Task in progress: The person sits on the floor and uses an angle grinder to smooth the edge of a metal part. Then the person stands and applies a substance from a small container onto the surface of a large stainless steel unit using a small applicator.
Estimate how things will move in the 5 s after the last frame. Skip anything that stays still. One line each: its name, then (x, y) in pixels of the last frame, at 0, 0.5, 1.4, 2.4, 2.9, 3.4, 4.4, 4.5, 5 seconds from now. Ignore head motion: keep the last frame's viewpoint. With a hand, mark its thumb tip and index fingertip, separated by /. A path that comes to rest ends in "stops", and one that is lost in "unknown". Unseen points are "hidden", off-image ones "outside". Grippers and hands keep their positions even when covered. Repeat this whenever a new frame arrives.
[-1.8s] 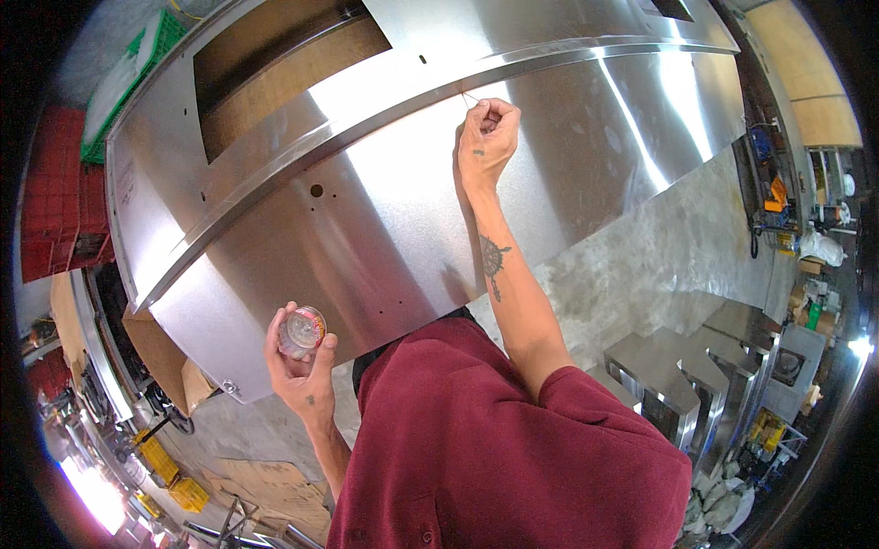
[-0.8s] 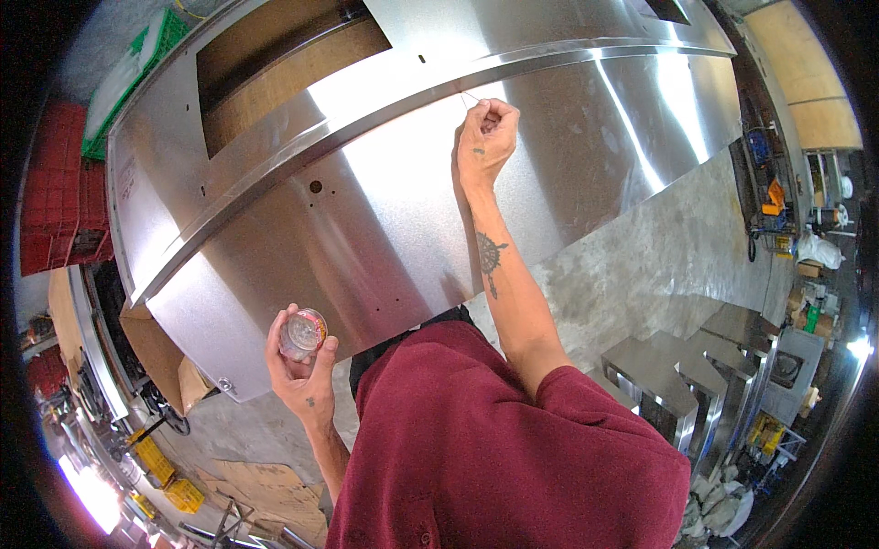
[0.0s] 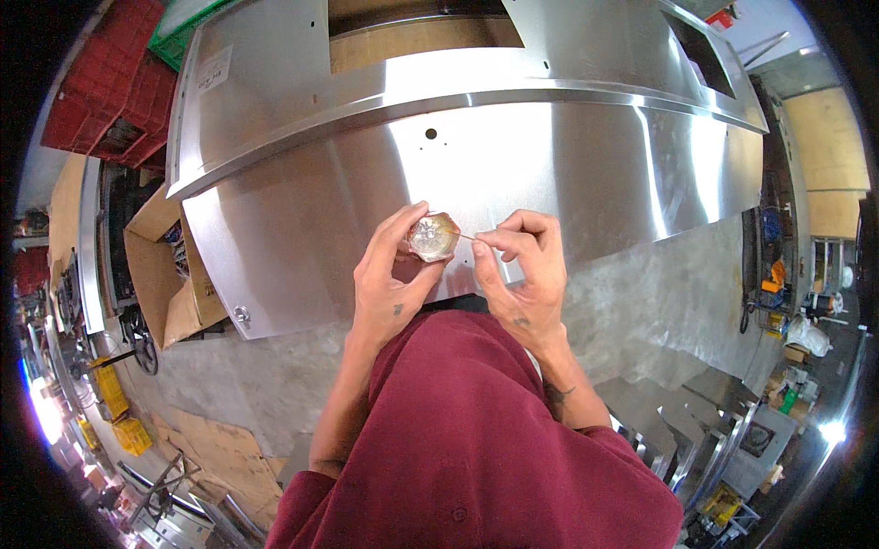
small red container: (433, 237) (456, 245) (551, 207) (552, 204) (550, 204) (551, 205) (560, 201) stops
thin applicator stick: (466, 237) (481, 240) (642, 111) (641, 107) (652, 120) (691, 119) stops
left hand: (443, 260)/(424, 207) (456, 265)/(446, 214) (566, 224)/(537, 181) (568, 220)/(536, 179) (566, 221)/(537, 180) (564, 221)/(538, 178) (572, 217)/(547, 175) stops
right hand: (479, 250)/(487, 236) (489, 250)/(494, 237) (644, 119)/(649, 121) (641, 116)/(646, 117) (654, 127)/(657, 129) (694, 124)/(694, 128) stops

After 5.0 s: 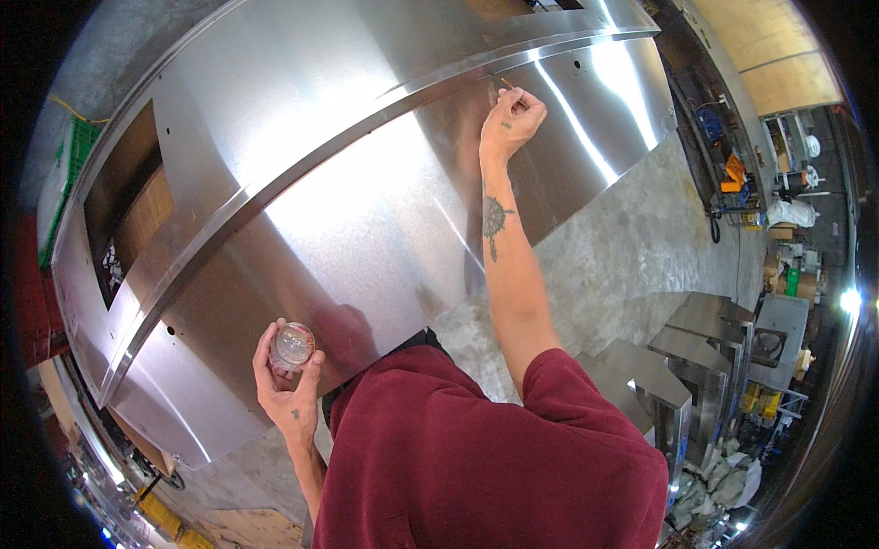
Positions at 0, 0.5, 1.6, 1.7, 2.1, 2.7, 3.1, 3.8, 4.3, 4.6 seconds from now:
small red container: (293, 347) (322, 333) (443, 261) (446, 257) (455, 249) (453, 250) (442, 256) (461, 240) (470, 233) (472, 233)
thin applicator stick: (505, 82) (522, 190) (555, 62) (555, 61) (554, 61) (555, 61) (574, 67) (613, 50) stops
left hand: (314, 357)/(271, 326) (344, 348)/(308, 311) (467, 270)/(418, 239) (471, 264)/(423, 234) (480, 257)/(432, 227) (479, 259)/(430, 228) (460, 266)/(421, 232) (483, 252)/(437, 216) (492, 244)/(447, 207) (494, 245)/(450, 209)
right hand: (514, 90)/(515, 95) (534, 197)/(532, 200) (561, 67)/(565, 70) (561, 68)/(565, 71) (560, 66)/(562, 69) (561, 67)/(563, 69) (581, 73)/(580, 76) (620, 53)/(619, 57) stops

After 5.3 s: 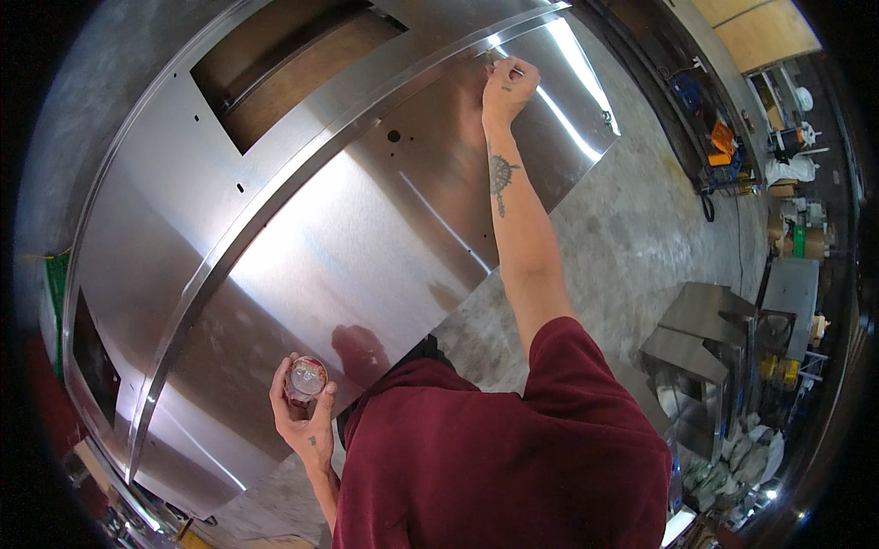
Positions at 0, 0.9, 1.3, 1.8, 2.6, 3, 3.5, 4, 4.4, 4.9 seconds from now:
small red container: (305, 380) (403, 422) (469, 357) (519, 214) (507, 177) (509, 184) (530, 168) outside outside outside
thin applicator stick: (494, 56) (410, 426) (497, 351) (570, 40) (554, 27) (553, 27) (580, 74) (589, 58) (544, 23) (529, 26)
left hand: (328, 385)/(284, 360) (419, 420)/(380, 418) (476, 363)/(447, 351) (540, 229)/(499, 201) (528, 185)/(482, 160) (529, 190)/(484, 167) (550, 178)/(513, 149) (526, 7)/outside outside outside
right hand: (507, 60)/(507, 65) (425, 421)/(417, 420) (512, 344)/(515, 339) (573, 47)/(580, 49) (559, 32)/(563, 32) (559, 34)/(564, 34) (587, 78)/(591, 79) (600, 57)/(598, 59) (552, 27)/(551, 29) (534, 29)/(534, 30)

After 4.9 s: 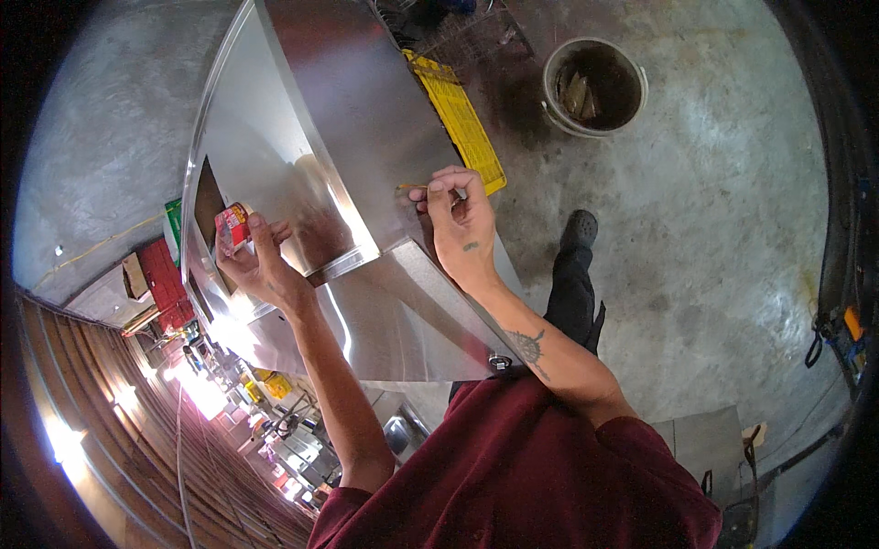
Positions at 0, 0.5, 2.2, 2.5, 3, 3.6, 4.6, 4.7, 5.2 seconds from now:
small red container: (233, 225) (234, 225) (479, 393) (537, 398) (554, 423) (574, 432) (578, 435) (578, 435) (572, 434)
thin applicator stick: (413, 187) (413, 187) (502, 355) (528, 415) (546, 444) (503, 341) (509, 338) (510, 340) (505, 333)
left hand: (252, 216)/(230, 221) (252, 220)/(230, 221) (485, 385)/(448, 382) (558, 396)/(519, 398) (574, 418)/(532, 428) (586, 425)/(555, 436) (591, 427)/(560, 439) (591, 428)/(561, 440) (584, 427)/(554, 439)
right hand: (429, 187)/(432, 186) (429, 192)/(434, 187) (512, 359)/(513, 348) (540, 415)/(534, 411) (556, 441)/(544, 443) (509, 340)/(504, 335) (516, 337)/(510, 332) (516, 338)/(510, 336) (513, 332)/(508, 330)

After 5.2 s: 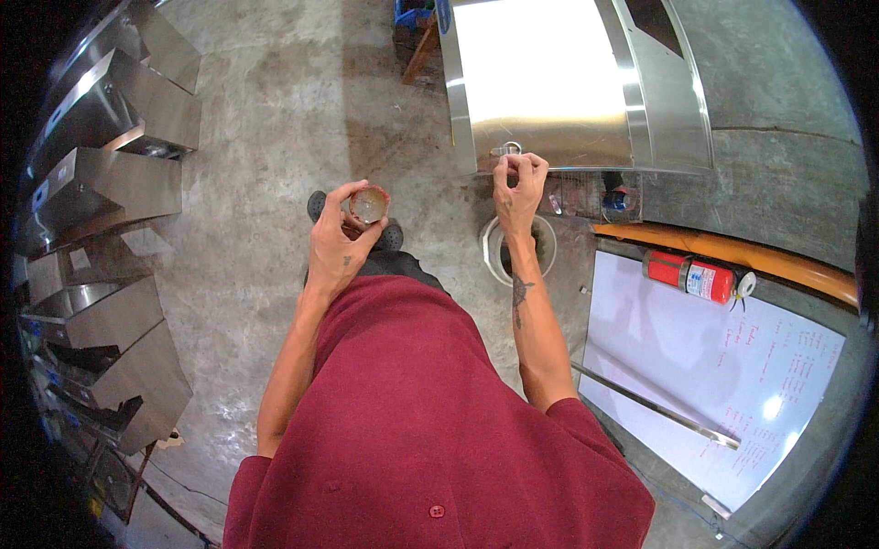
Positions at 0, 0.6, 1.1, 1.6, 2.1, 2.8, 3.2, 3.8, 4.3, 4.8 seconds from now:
small red container: (367, 206) (370, 203) (375, 201) (373, 199) (374, 200) (376, 200) (376, 201) (382, 161) (360, 8) outside
thin applicator stick: (501, 154) (512, 159) (523, 149) (528, 152) (523, 154) (523, 154) (523, 154) (536, 152) outside outside
left hand: (378, 221)/(362, 182) (382, 218)/(366, 179) (385, 218)/(370, 177) (385, 215)/(369, 175) (387, 216)/(371, 175) (388, 216)/(372, 175) (389, 216)/(372, 175) (395, 179)/(380, 138) (358, 26)/outside outside
right hand: (501, 162)/(506, 159) (517, 161)/(521, 160) (536, 147)/(537, 146) (534, 157)/(539, 155) (531, 158)/(534, 156) (531, 159)/(536, 155) (529, 159)/(534, 157) (541, 158)/(545, 159) outside outside

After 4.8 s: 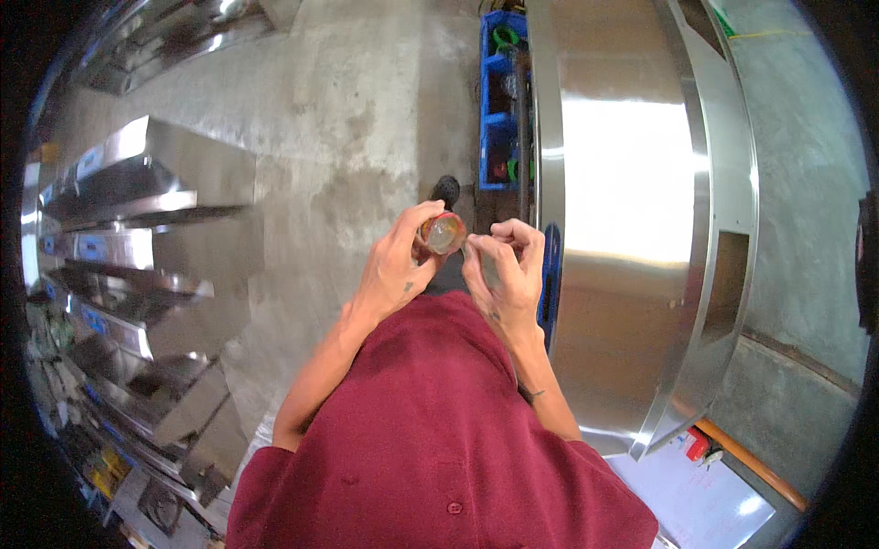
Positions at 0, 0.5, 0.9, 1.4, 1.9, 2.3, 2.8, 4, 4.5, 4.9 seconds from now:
small red container: (441, 233) (459, 17) outside outside outside outside outside stops
thin applicator stick: (463, 236) outside outside outside outside outside outside outside outside outside
left hand: (440, 253)/(437, 208) (468, 30)/outside outside outside outside outside outside stops
right hand: (470, 252)/(475, 237) outside outside outside outside outside outside outside outside outside

